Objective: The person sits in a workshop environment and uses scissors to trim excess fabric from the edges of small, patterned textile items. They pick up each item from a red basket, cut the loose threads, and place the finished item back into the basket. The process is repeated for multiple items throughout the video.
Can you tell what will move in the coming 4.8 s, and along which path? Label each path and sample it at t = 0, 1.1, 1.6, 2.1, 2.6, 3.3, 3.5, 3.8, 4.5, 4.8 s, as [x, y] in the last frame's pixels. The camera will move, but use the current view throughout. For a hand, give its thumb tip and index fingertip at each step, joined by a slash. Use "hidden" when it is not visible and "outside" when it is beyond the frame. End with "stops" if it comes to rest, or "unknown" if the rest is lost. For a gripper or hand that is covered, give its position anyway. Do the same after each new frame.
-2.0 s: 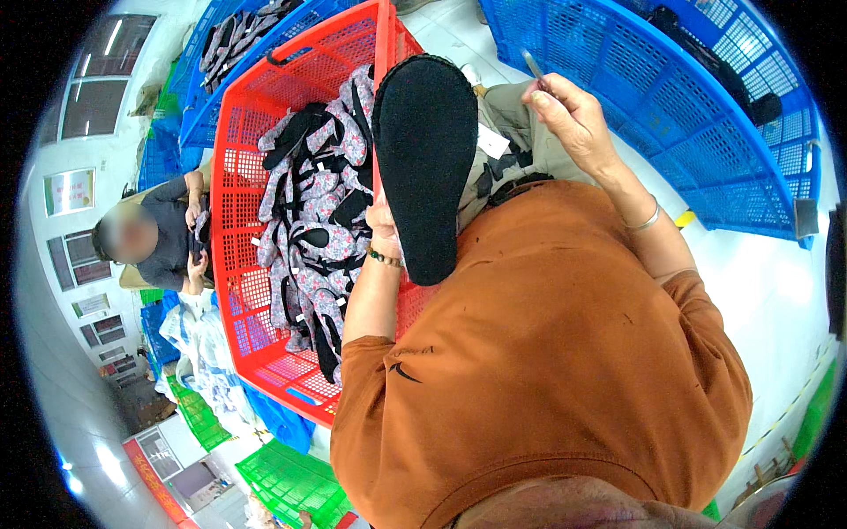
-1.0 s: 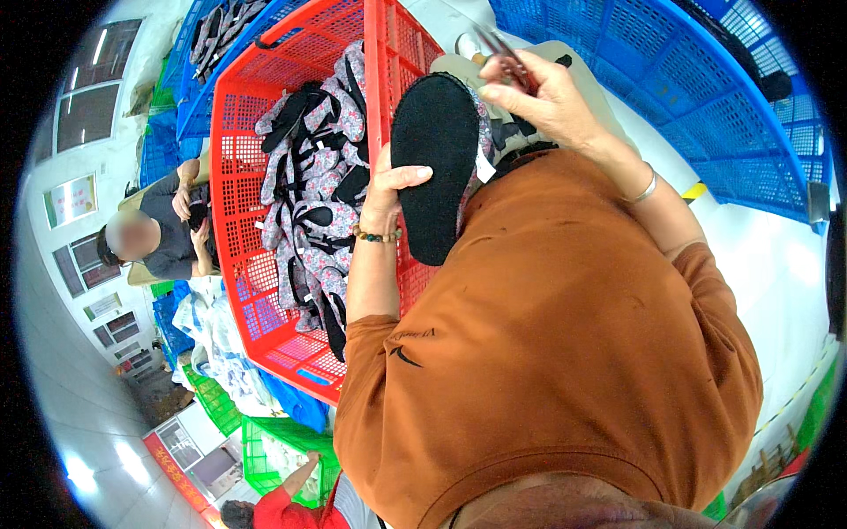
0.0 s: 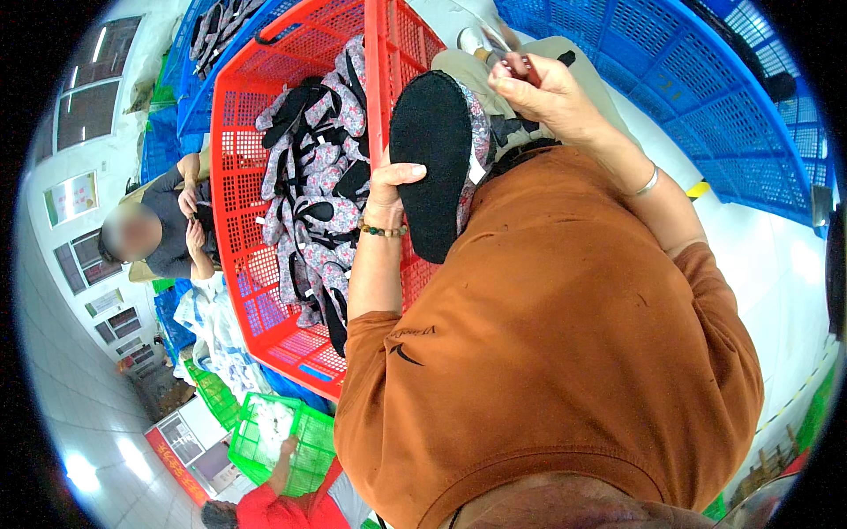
small metal thread scissors: [510, 53] [493, 97] [511, 92] [513, 97] [472, 117] [468, 102] [473, 98] [473, 102] [480, 76] [489, 72]
floral slipper with black sole: [435, 161] [427, 160] [427, 160] [422, 155] [418, 153] [424, 153] stops
left hand: [420, 172]/[433, 117] [408, 168]/[426, 118] [409, 167]/[426, 118] [409, 157]/[417, 115] [407, 155]/[415, 116] [409, 151]/[427, 122] [410, 153]/[427, 119] [408, 155]/[426, 120] [412, 155]/[432, 128] [411, 155]/[430, 129]
right hand: [494, 86]/[502, 95] [490, 120]/[505, 97] [501, 113]/[508, 96] [524, 84]/[512, 96] [482, 131]/[490, 132] [473, 119]/[482, 109] [479, 109]/[485, 111] [484, 114]/[494, 119] [483, 90]/[485, 101] [476, 93]/[481, 89]

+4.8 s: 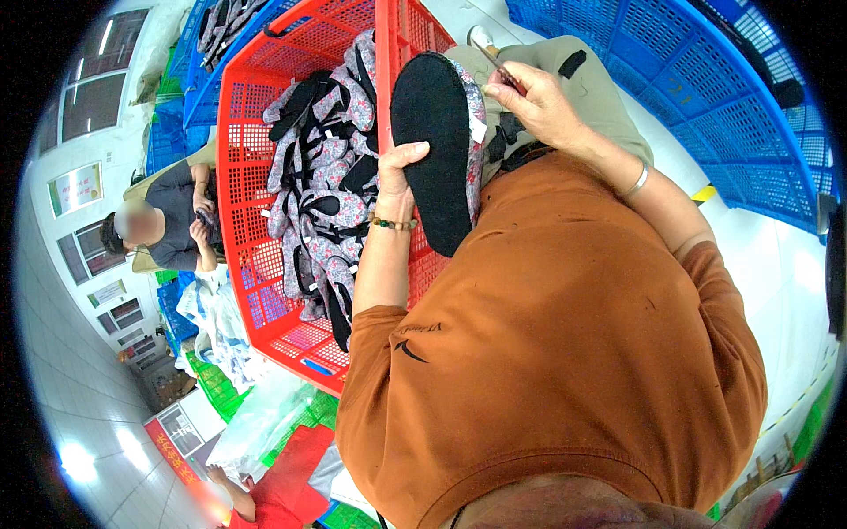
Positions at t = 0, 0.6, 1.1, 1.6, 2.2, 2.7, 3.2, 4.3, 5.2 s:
small metal thread scissors: [500, 69] [497, 53] [500, 69] [521, 49] [541, 44] [523, 103] [546, 113] [516, 143] [559, 114]
floral slipper with black sole: [435, 149] [441, 149] [448, 150] [477, 150] [456, 144] [479, 143] [492, 184] [505, 188] [477, 147]
left hand: [421, 150]/[440, 124] [427, 150]/[440, 113] [438, 155]/[448, 115] [479, 163]/[471, 120] [421, 126]/[444, 112] [406, 144]/[455, 110] [500, 176]/[499, 167] [505, 185]/[502, 178] [509, 175]/[513, 165]
right hand: [487, 89]/[492, 85] [486, 75]/[486, 69] [491, 84]/[504, 76] [498, 87]/[493, 64] [522, 77]/[518, 62] [515, 162]/[484, 97] [551, 141]/[535, 130] [523, 158]/[553, 137] [530, 139]/[532, 100]

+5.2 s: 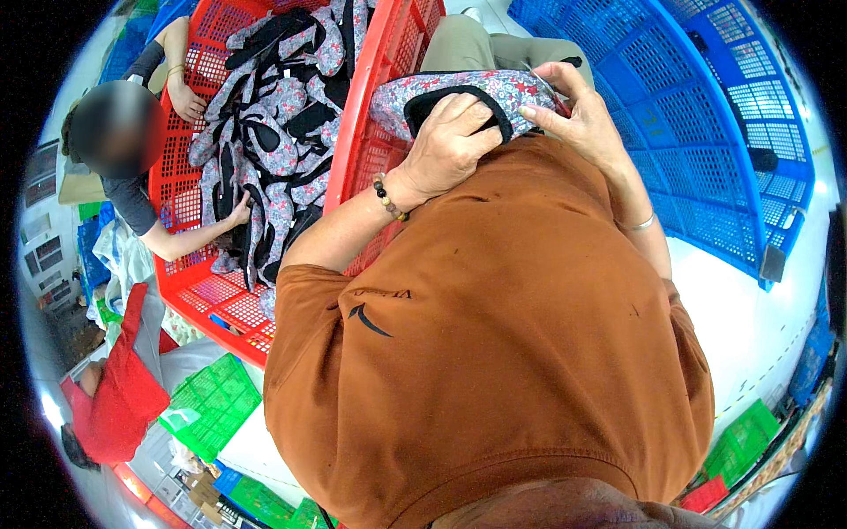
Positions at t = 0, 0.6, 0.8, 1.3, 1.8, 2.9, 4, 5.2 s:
small metal thread scissors: [561, 98] [563, 63] [559, 65] [545, 71] [534, 87] [526, 103] [517, 116] [517, 120]
floral slipper with black sole: [466, 104] [486, 100] [490, 113] [479, 124] [455, 138] [456, 151] stops
left hand: [491, 141]/[497, 132] [489, 105]/[499, 91] [485, 108]/[491, 101] [473, 99]/[491, 87] [470, 91]/[485, 81] [486, 119]/[490, 110] [490, 122]/[497, 114] [488, 127]/[498, 115]
right hand: [525, 111]/[537, 77] [542, 86]/[547, 74] [538, 88]/[542, 79] [528, 89]/[535, 82] [516, 105]/[524, 83] [526, 127]/[552, 116] [524, 129]/[553, 124] [527, 135]/[556, 130]

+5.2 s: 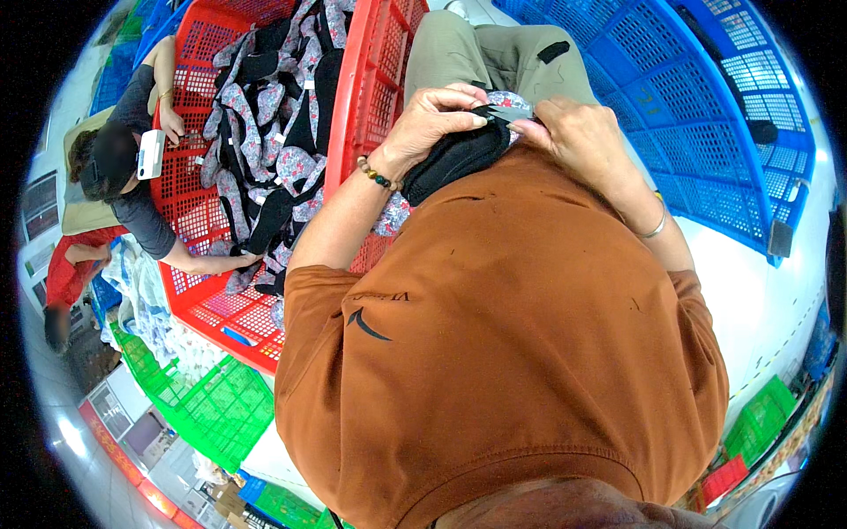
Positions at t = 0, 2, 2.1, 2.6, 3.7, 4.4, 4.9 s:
small metal thread scissors: [507, 115] [517, 108] [513, 116] [514, 133] [541, 82] [532, 89] [526, 96]
left hand: [478, 125]/[487, 112] [480, 128]/[492, 120] [484, 125]/[495, 119] [485, 129]/[495, 124] [452, 121]/[449, 112] outside [285, 51]/[291, 27]
right hand: [517, 130]/[547, 122] [505, 137]/[522, 129] [509, 145]/[534, 129] [522, 147]/[554, 139] [542, 86]/[561, 98] [537, 90]/[555, 103] [523, 96]/[534, 101]

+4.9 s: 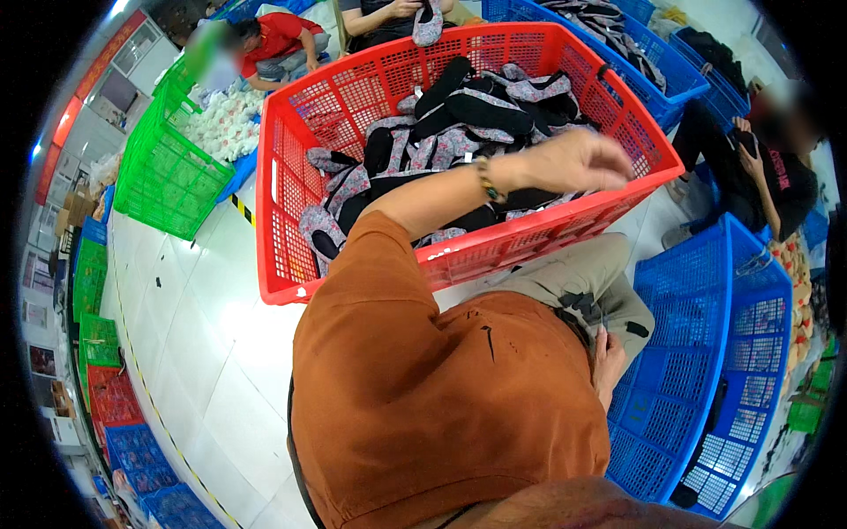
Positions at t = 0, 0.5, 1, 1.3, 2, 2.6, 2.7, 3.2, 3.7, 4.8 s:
small metal thread scissors: [603, 331] [597, 331] [591, 330] [585, 335] [588, 314] [587, 334] [591, 330] [658, 402] hidden hidden
left hand: [621, 194]/[629, 188] [663, 270]/[704, 229] [774, 99]/[770, 72] [774, 129]/[776, 98] [536, 503]/[588, 501] [581, 385]/[644, 357] [597, 377]/[661, 347] [535, 279]/[672, 203] [703, 271]/[751, 213] [734, 245]/[756, 222]
right hand: [604, 329]/[602, 337] [595, 331]/[594, 346] [588, 335]/[591, 341] [584, 336]/[586, 350] [587, 333]/[589, 347] stops

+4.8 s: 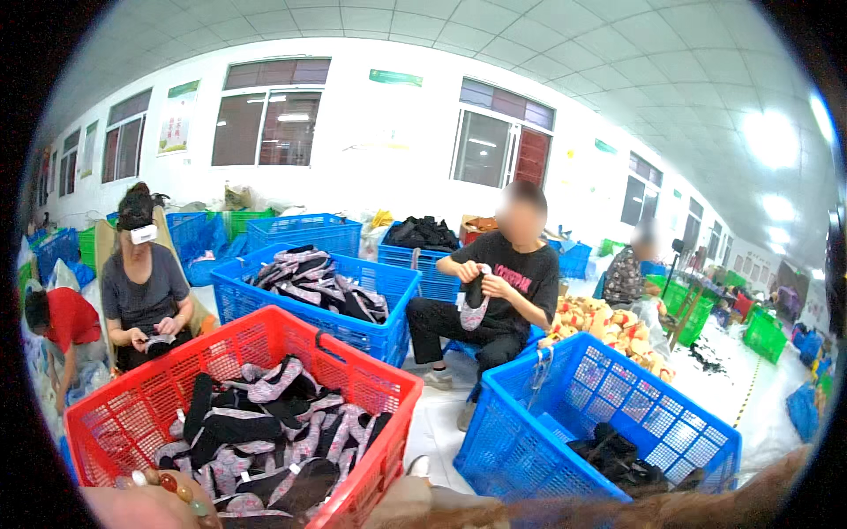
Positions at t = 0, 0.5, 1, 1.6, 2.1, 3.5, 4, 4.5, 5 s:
small metal thread scissors: hidden hidden [680, 496] [466, 527] [441, 527] [479, 528] [460, 518] [447, 519] [430, 528]
floral slipper with black sole: [262, 522] [262, 522] [262, 522] [260, 523] [260, 492] [398, 512] outside outside outside
left hand: [414, 496]/[428, 457] [383, 481]/[397, 444] outside/[154, 506] [249, 520]/[244, 506] [256, 496]/[252, 488] [386, 500]/[390, 487] [396, 521]/[401, 514] [400, 516]/[423, 520] [387, 510]/[390, 510]

